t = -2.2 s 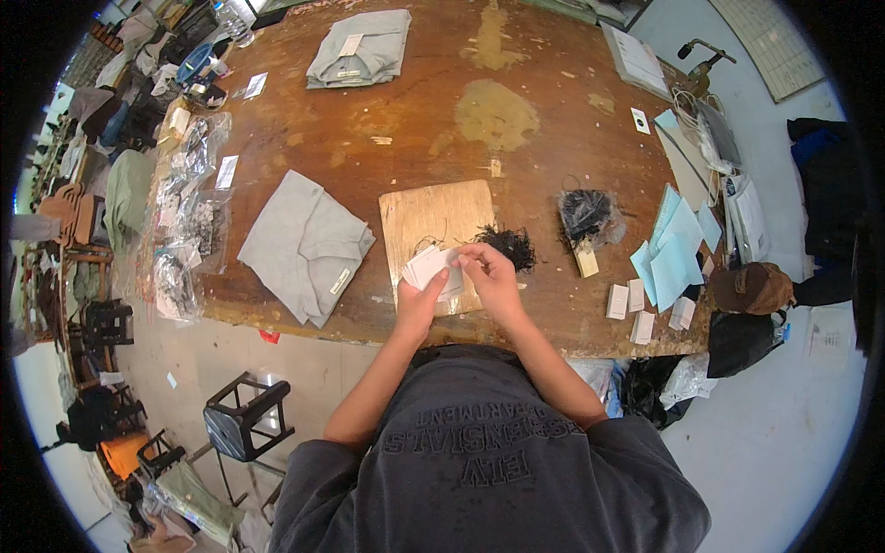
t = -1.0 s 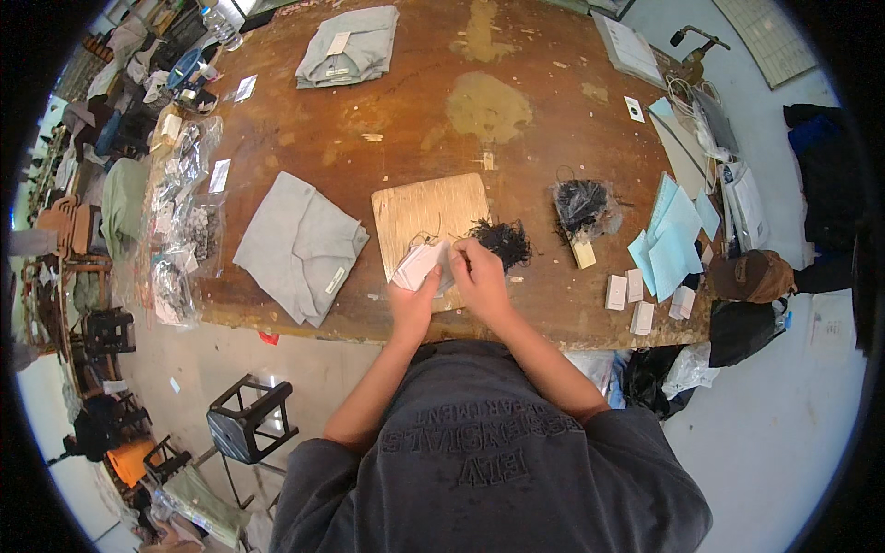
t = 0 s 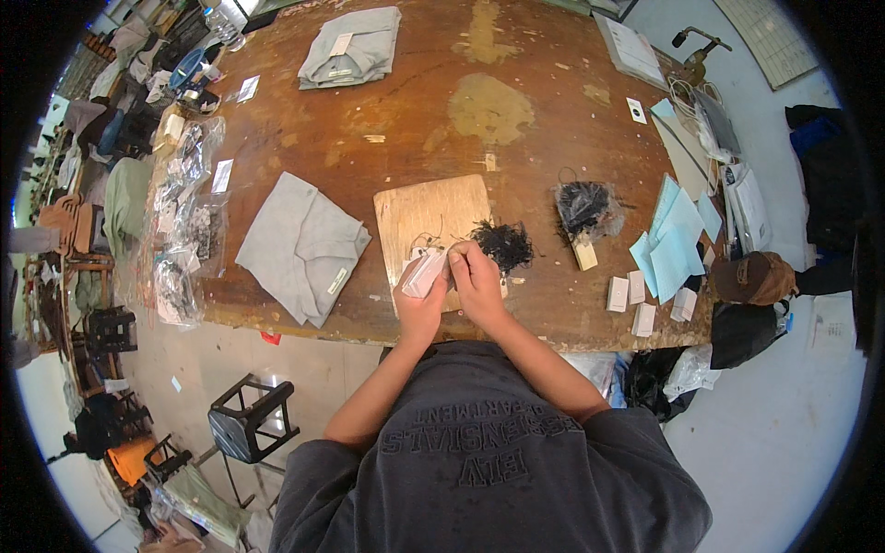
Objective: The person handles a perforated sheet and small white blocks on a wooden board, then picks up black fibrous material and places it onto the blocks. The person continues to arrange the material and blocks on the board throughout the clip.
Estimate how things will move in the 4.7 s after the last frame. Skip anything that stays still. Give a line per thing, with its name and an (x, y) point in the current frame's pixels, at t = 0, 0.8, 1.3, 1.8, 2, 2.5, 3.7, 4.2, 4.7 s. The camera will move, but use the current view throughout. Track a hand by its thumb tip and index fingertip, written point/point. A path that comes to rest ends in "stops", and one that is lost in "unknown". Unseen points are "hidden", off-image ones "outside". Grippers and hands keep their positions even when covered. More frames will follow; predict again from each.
stack of white paper tags: (423, 272) (423, 266) (391, 261) (459, 281) (445, 278) (425, 270) (458, 296) (386, 265) (406, 259)
left hand: (443, 270)/(438, 258) (439, 274)/(436, 262) (405, 261)/(401, 250) (472, 289)/(471, 252) (460, 285)/(460, 257) (437, 272)/(434, 256) (455, 295)/(465, 280) (403, 264)/(403, 259) (428, 263)/(421, 249)
right hand: (453, 255)/(452, 257) (525, 233)/(528, 237) (533, 234)/(530, 242) (476, 256)/(471, 261) (467, 261)/(463, 267) (536, 216)/(531, 231) (464, 260)/(470, 271) (539, 244)/(542, 242) (567, 226)/(565, 236)

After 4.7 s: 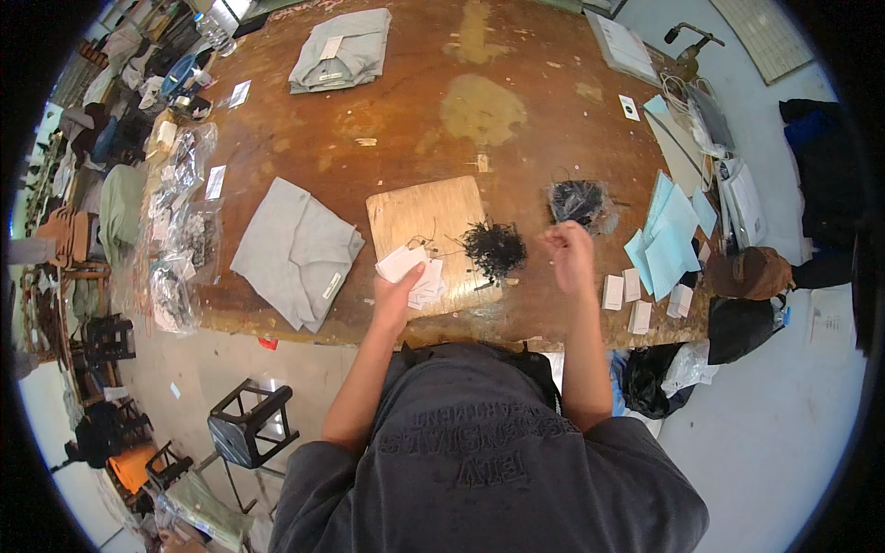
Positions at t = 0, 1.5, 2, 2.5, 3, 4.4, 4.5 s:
stack of white paper tags: (400, 263) (414, 273) (445, 301) (380, 266) (395, 271) (413, 271) (413, 271)
left hand: (422, 266)/(414, 253) (433, 274)/(431, 265) (436, 298)/(449, 283) (393, 265)/(394, 262) (415, 271)/(410, 257) (433, 270)/(429, 259) (433, 269)/(430, 258)
right hand: (560, 226)/(558, 236) (442, 263)/(445, 266) (452, 270)/(454, 281) (522, 233)/(526, 238) (533, 226)/(532, 230) (447, 258)/(448, 258) (446, 257)/(448, 256)

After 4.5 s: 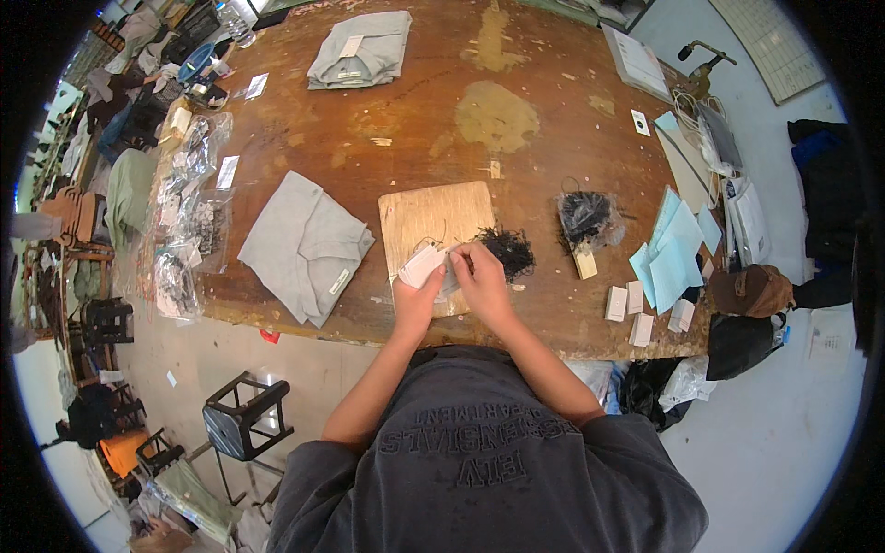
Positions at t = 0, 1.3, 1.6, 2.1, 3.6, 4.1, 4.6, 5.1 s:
stack of white paper tags: (422, 265) (410, 263) (438, 277) (458, 288) (446, 289) (380, 266) (406, 281) (409, 276)
left hand: (442, 264)/(439, 254) (426, 268)/(425, 261) (454, 283)/(457, 267) (470, 299)/(471, 289) (442, 285)/(449, 273) (399, 265)/(395, 261) (416, 279)/(415, 271) (428, 278)/(424, 264)
right hand: (456, 253)/(457, 253) (563, 226)/(558, 238) (510, 242)/(513, 247) (533, 220)/(530, 241) (455, 260)/(451, 266) (482, 320)/(488, 318) (480, 280)/(479, 283) (434, 266)/(436, 267)

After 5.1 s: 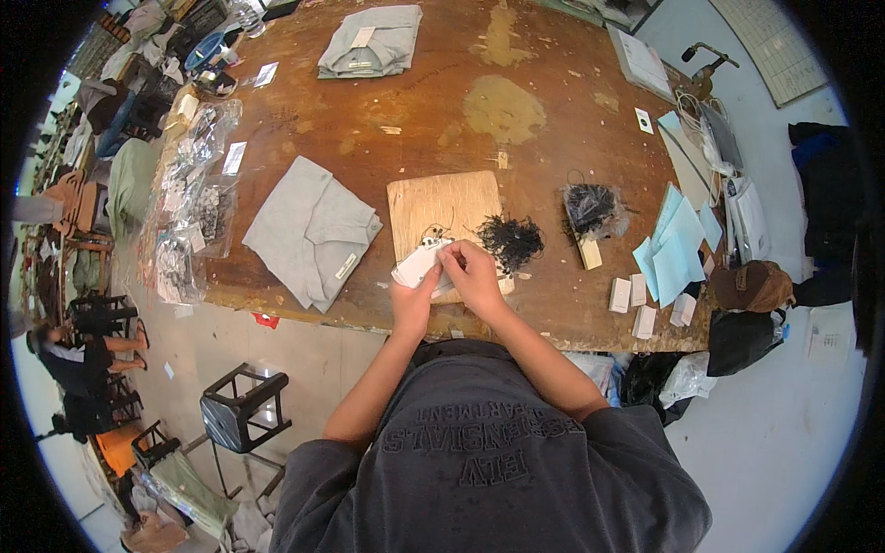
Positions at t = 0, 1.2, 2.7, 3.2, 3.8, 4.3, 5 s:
stack of white paper tags: (418, 265) (394, 256) (441, 264) (429, 251) (426, 251) (433, 257) (458, 284)
left hand: (437, 267)/(433, 253) (407, 254)/(407, 251) (450, 261)/(452, 246) (444, 254)/(446, 246) (442, 251)/(440, 241) (446, 254)/(444, 247) (451, 281)/(461, 267)
right hand: (443, 255)/(446, 257) (555, 229)/(555, 233) (475, 261)/(479, 258) (481, 232)/(484, 236) (456, 244)/(459, 243) (460, 240)/(461, 241) (463, 254)/(463, 259)

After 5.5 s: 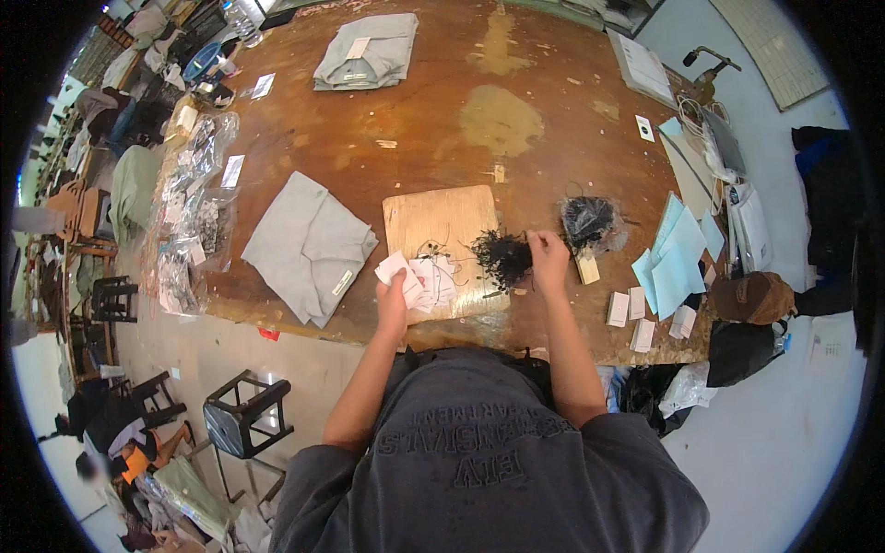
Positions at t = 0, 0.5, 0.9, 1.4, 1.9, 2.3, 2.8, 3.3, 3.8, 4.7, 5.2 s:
stack of white paper tags: (393, 268) (409, 271) (449, 294) (419, 269) (422, 273) (445, 294) (392, 269) (413, 268) (457, 293) (460, 301) (412, 279)
left hand: (407, 270)/(410, 266) (431, 273)/(426, 262) (458, 307)/(457, 288) (435, 273)/(432, 260) (439, 274)/(438, 265) (437, 293)/(447, 278) (403, 268)/(409, 266) (432, 271)/(429, 260) (470, 298)/(471, 284) (469, 308)/(468, 293) (421, 277)/(417, 265)
right hand: (533, 235)/(535, 241) (548, 226)/(549, 232) (479, 266)/(481, 274) (459, 263)/(463, 268) (452, 264)/(455, 265) (455, 271)/(457, 276) (543, 240)/(546, 250) (564, 222)/(561, 233) (539, 232)/(537, 241) (573, 226)/(564, 240) (550, 227)/(550, 224)

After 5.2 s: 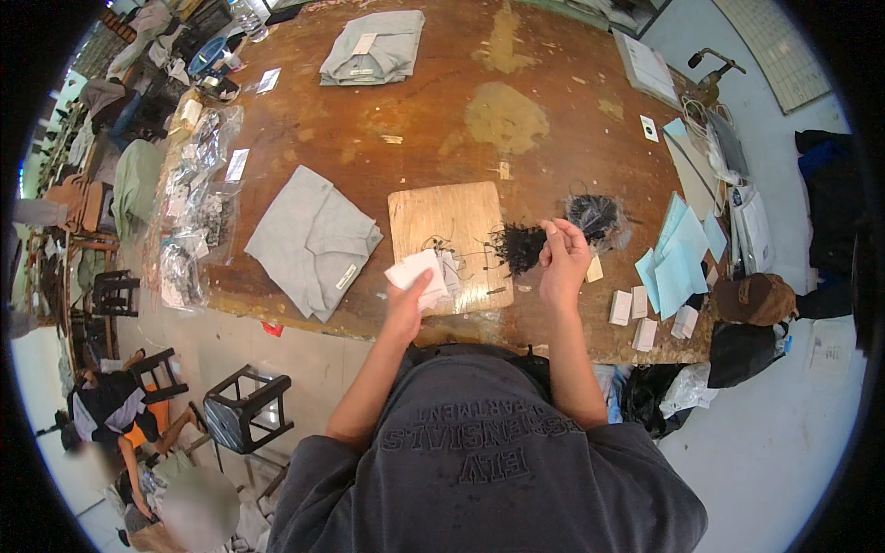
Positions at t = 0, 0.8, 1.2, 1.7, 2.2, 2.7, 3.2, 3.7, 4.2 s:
stack of white paper tags: (416, 274) (428, 269) (435, 276) (428, 271) (445, 283) (427, 281) (417, 272) stops
black tag string: hidden hidden hidden hidden hidden (464, 237) (442, 257) (436, 261) (442, 254)
left hand: (425, 272)/(421, 260) (448, 272)/(445, 259) (447, 273)/(442, 261) (446, 270)/(443, 262) (440, 281)/(449, 266) (437, 281)/(437, 262) (428, 273)/(427, 242) (418, 272)/(418, 241) (422, 271)/(418, 239)
right hand: (555, 224)/(555, 221) (462, 258)/(463, 260) (461, 258)/(462, 261) (457, 257)/(458, 259) (455, 260)/(456, 266) (480, 200)/(478, 215) (461, 258)/(440, 254) (452, 268)/(446, 273) (470, 265)/(464, 272)

